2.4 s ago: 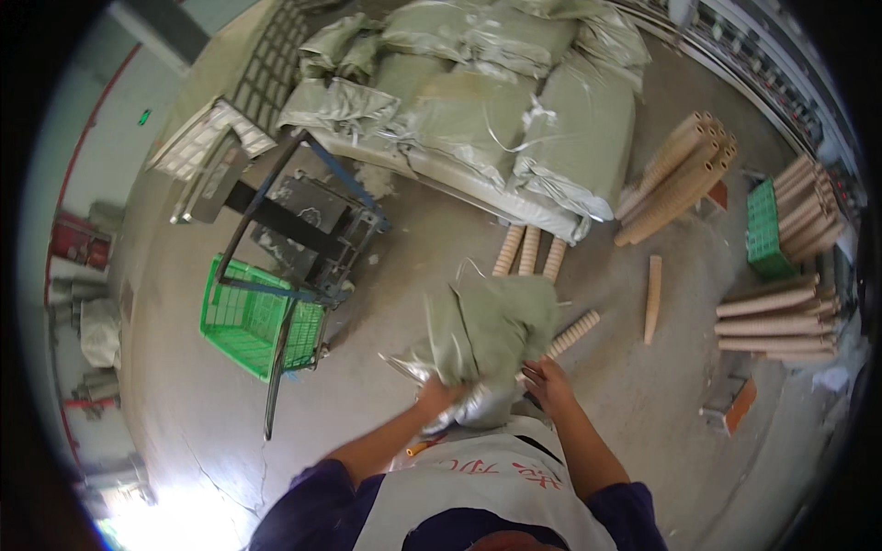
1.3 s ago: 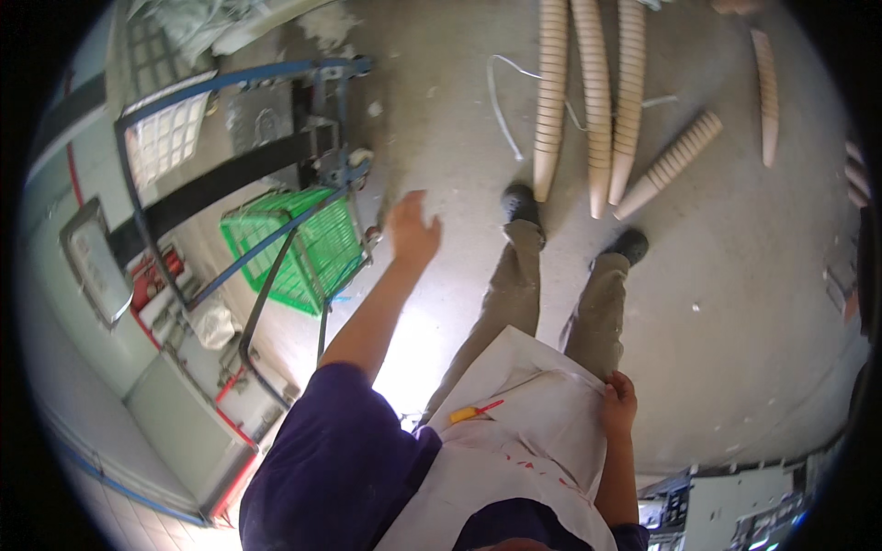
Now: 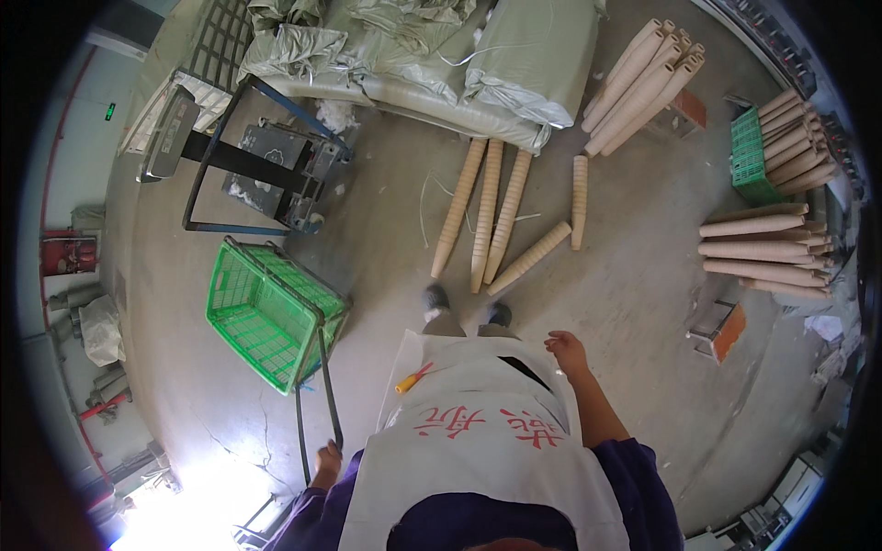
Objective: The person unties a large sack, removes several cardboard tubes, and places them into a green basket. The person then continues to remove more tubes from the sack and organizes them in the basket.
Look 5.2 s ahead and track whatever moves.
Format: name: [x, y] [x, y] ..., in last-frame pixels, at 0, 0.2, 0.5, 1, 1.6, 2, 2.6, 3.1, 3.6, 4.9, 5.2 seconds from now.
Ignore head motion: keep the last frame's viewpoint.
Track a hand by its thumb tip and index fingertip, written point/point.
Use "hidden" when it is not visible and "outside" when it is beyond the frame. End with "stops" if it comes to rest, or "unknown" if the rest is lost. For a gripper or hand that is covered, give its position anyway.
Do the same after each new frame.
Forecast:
green basket cart: [273, 314] [283, 322] [292, 328] [292, 328] [292, 328] [304, 337] [319, 339] stops
long cardboard cone stack: [458, 207] [458, 207] [458, 207] [458, 207] [458, 207] [458, 207] [458, 207] [443, 203] [462, 218] [336, 391] [313, 355]
left hand: [329, 438]/[337, 455] [351, 454]/[355, 465] [333, 406]/[330, 406] [390, 392]/[380, 383] [390, 434]/[391, 446] [420, 450]/[423, 461] [384, 402]/[364, 389] [428, 243]/[413, 234] [450, 252]/[441, 245] [358, 430]/[347, 435] [365, 339]/[350, 327]
right hand: [551, 343]/[548, 334] [558, 346]/[555, 337] [554, 341]/[551, 332] [592, 325]/[589, 318] [612, 277]/[607, 273] [549, 275]/[544, 273] [547, 316]/[552, 301] [537, 348]/[565, 311] [543, 346]/[567, 305] [527, 302]/[525, 288] [537, 320]/[541, 303]

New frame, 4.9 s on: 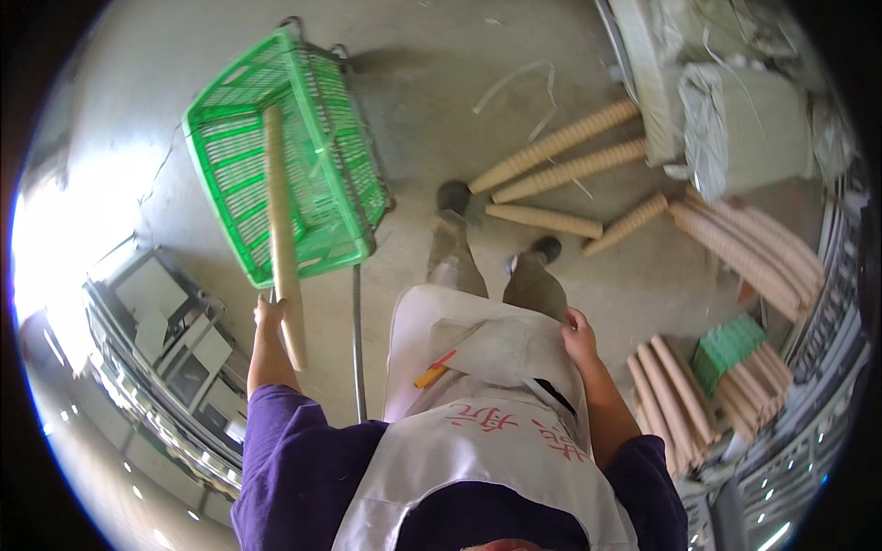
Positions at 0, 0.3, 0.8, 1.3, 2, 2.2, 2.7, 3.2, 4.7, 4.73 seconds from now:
long cardboard cone stack: [281, 234] [357, 231] stops
short cardboard cone stack: [544, 219] [544, 219] [542, 223] [554, 224] [520, 188] [518, 187] [527, 181] [566, 169] [569, 157] [571, 156]
short cardboard cone stack: [627, 223] [627, 223] [627, 223] [627, 223] [621, 221] [620, 219] [620, 219] [620, 219] [608, 212] [612, 212]
single cardboard cone: hidden hidden hidden hidden [576, 240] [564, 263] [552, 283] [555, 268] hidden hidden
left hand: [285, 297]/[266, 292] [375, 217]/[368, 192] [524, 230]/[536, 216] [526, 232]/[535, 209] [488, 217]/[499, 187] [488, 217]/[500, 187] [496, 211]/[506, 183] [547, 211]/[551, 178] [574, 204]/[557, 173] [575, 201]/[558, 169]
right hand: [563, 325]/[568, 309] [552, 339]/[562, 324] [546, 347]/[568, 328] [588, 305]/[596, 300] [572, 234]/[586, 243] [558, 262]/[570, 266] [553, 273]/[575, 278] [547, 270]/[561, 270] [572, 239]/[580, 233] [571, 247]/[581, 240]

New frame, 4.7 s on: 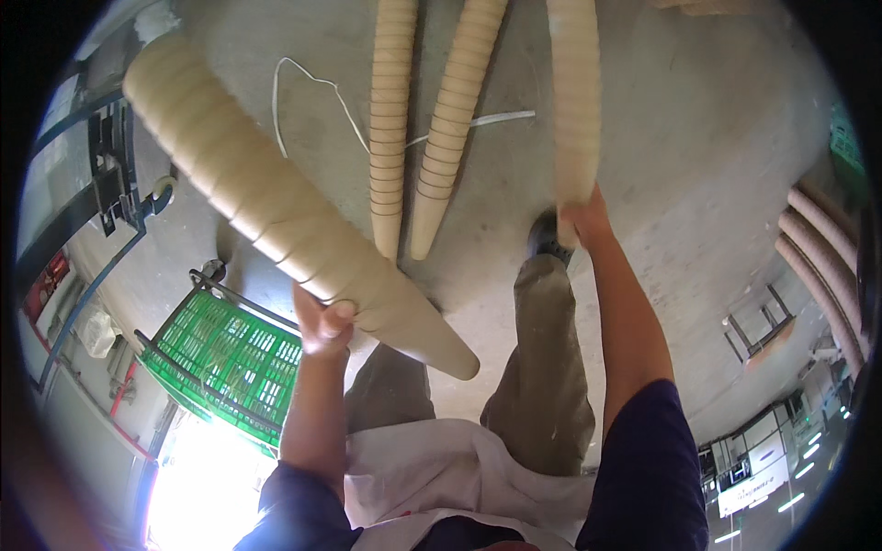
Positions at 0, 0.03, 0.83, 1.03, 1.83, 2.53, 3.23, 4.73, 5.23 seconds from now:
long cardboard cone stack: [390, 117] [390, 117] [390, 117] [390, 117] [390, 117] [390, 117] [391, 101] [278, 459] [291, 446]
short cardboard cone stack: [283, 214] [267, 223] [98, 434] [68, 445] [190, 497] [236, 413] hidden hidden [251, 425]
short cardboard cone stack: [576, 103] [580, 98] [583, 405] [528, 429] outside [318, 486] hidden hidden [310, 485]
left hand: [343, 308]/[325, 235] [321, 317]/[307, 240] unknown
right hand: [560, 204]/[572, 176] [569, 221]/[581, 187] [652, 477]/[659, 430] [637, 513]/[636, 469] outside/[351, 527] [460, 540]/[448, 514] [560, 404]/[571, 351] [540, 363]/[544, 316] [544, 368]/[553, 319]

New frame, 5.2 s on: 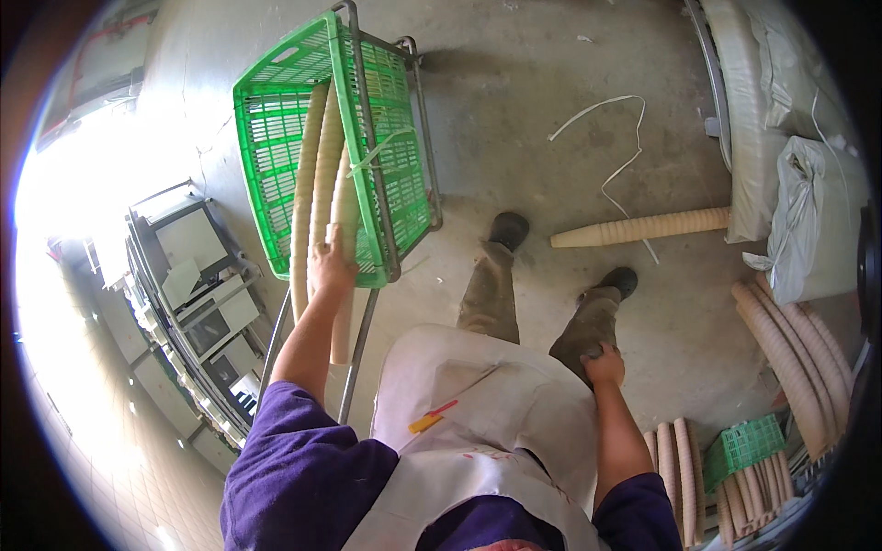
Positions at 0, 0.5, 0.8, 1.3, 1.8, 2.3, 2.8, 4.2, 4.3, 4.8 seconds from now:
long cardboard cone stack: [641, 227] [641, 227] [641, 227] [649, 225] [634, 232] [427, 230] [300, 210] [312, 193] [316, 191] [325, 204]
left hand: [354, 270]/[336, 228] [338, 269]/[318, 237] [449, 231]/[444, 202] [617, 242]/[618, 215] [553, 261]/[555, 226] [397, 387]/[373, 343] [344, 296]/[327, 285] [351, 313]/[347, 295] [353, 303]/[346, 287] [378, 318]/[382, 299]
right hand: [583, 360]/[603, 344] [586, 359]/[602, 344] [577, 362]/[595, 346] [610, 389]/[631, 373] [589, 377]/[606, 365] [624, 382]/[629, 370] [613, 392]/[617, 379] [614, 407]/[619, 389] [619, 412]/[624, 397] [551, 452]/[564, 420]

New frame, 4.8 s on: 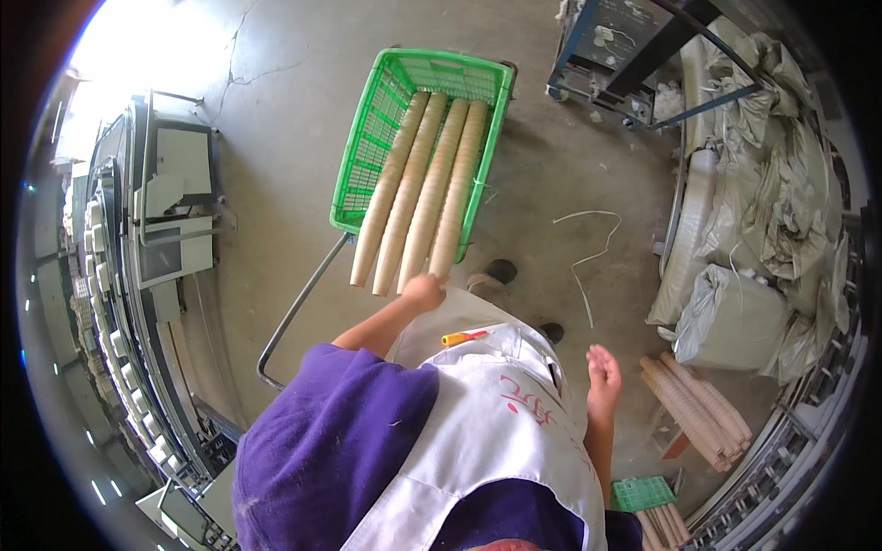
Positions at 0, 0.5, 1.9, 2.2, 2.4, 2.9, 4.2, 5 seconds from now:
long cardboard cone stack: hidden hidden [695, 416] [669, 386] [655, 374] [650, 378] [504, 393] [385, 228]
long cardboard cone stack: hidden hidden [704, 445] [704, 445] [687, 442] [646, 430] [645, 373] [572, 269]
left hand: [439, 294]/[442, 282] [445, 329]/[441, 324] [699, 436]/[705, 435] [676, 415]/[676, 402] [664, 401]/[653, 396] [669, 400]/[657, 393] [506, 488]/[486, 447] [384, 311]/[362, 272]
right hand: [593, 365]/[597, 350] outside [696, 471]/[700, 472] [702, 446]/[707, 451] [678, 455]/[680, 457] [642, 445]/[633, 440] [661, 450]/[659, 420] [643, 397]/[631, 344]

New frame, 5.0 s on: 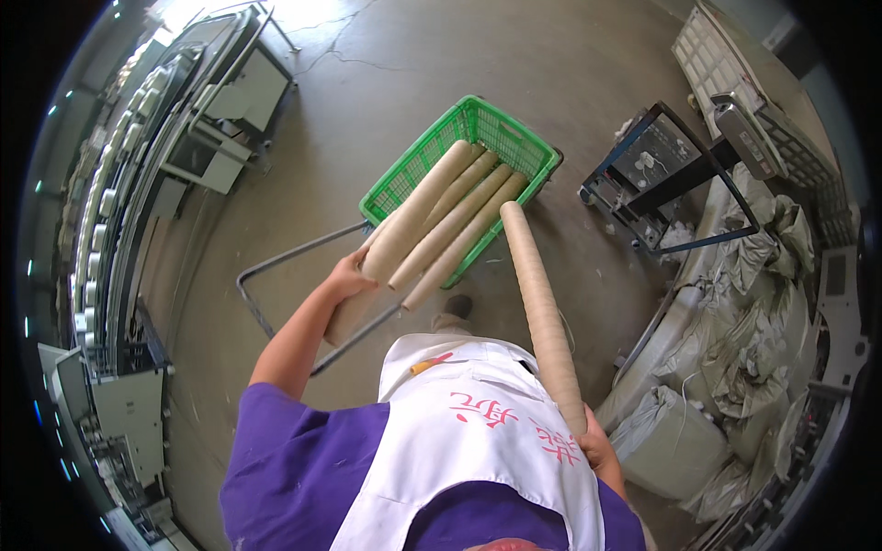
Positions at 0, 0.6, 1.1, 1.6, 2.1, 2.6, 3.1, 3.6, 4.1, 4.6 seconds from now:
long cardboard cone stack: [407, 227] [406, 187] stops
long cardboard cone stack: [543, 317] [478, 245] [425, 201] stops
long cardboard cone stack: [625, 512] [625, 512] [625, 512] [625, 512] [625, 512] [625, 512] [620, 504] [589, 466] [582, 460] [575, 467]
long cardboard cone stack: [610, 523] [610, 523] [610, 523] [610, 523] [610, 523] [610, 523] [610, 523] [605, 524] [564, 507] [546, 521]
left hand: [376, 284]/[374, 247] [387, 267]/[390, 251] [366, 285]/[366, 275] [444, 281]/[454, 273] [573, 422]/[577, 417] [636, 524]/[646, 525] [629, 523]/[636, 525] [596, 488]/[585, 486] [599, 483]/[589, 479] [572, 494]/[577, 479]
right hand: [570, 440]/[571, 399] [467, 284]/[483, 269] [423, 271]/[433, 262] [520, 433]/[522, 429] [450, 490]/[452, 486] [542, 544]/[545, 544] outside [606, 538]/[609, 527] [563, 519]/[556, 508] [531, 544]/[531, 533]

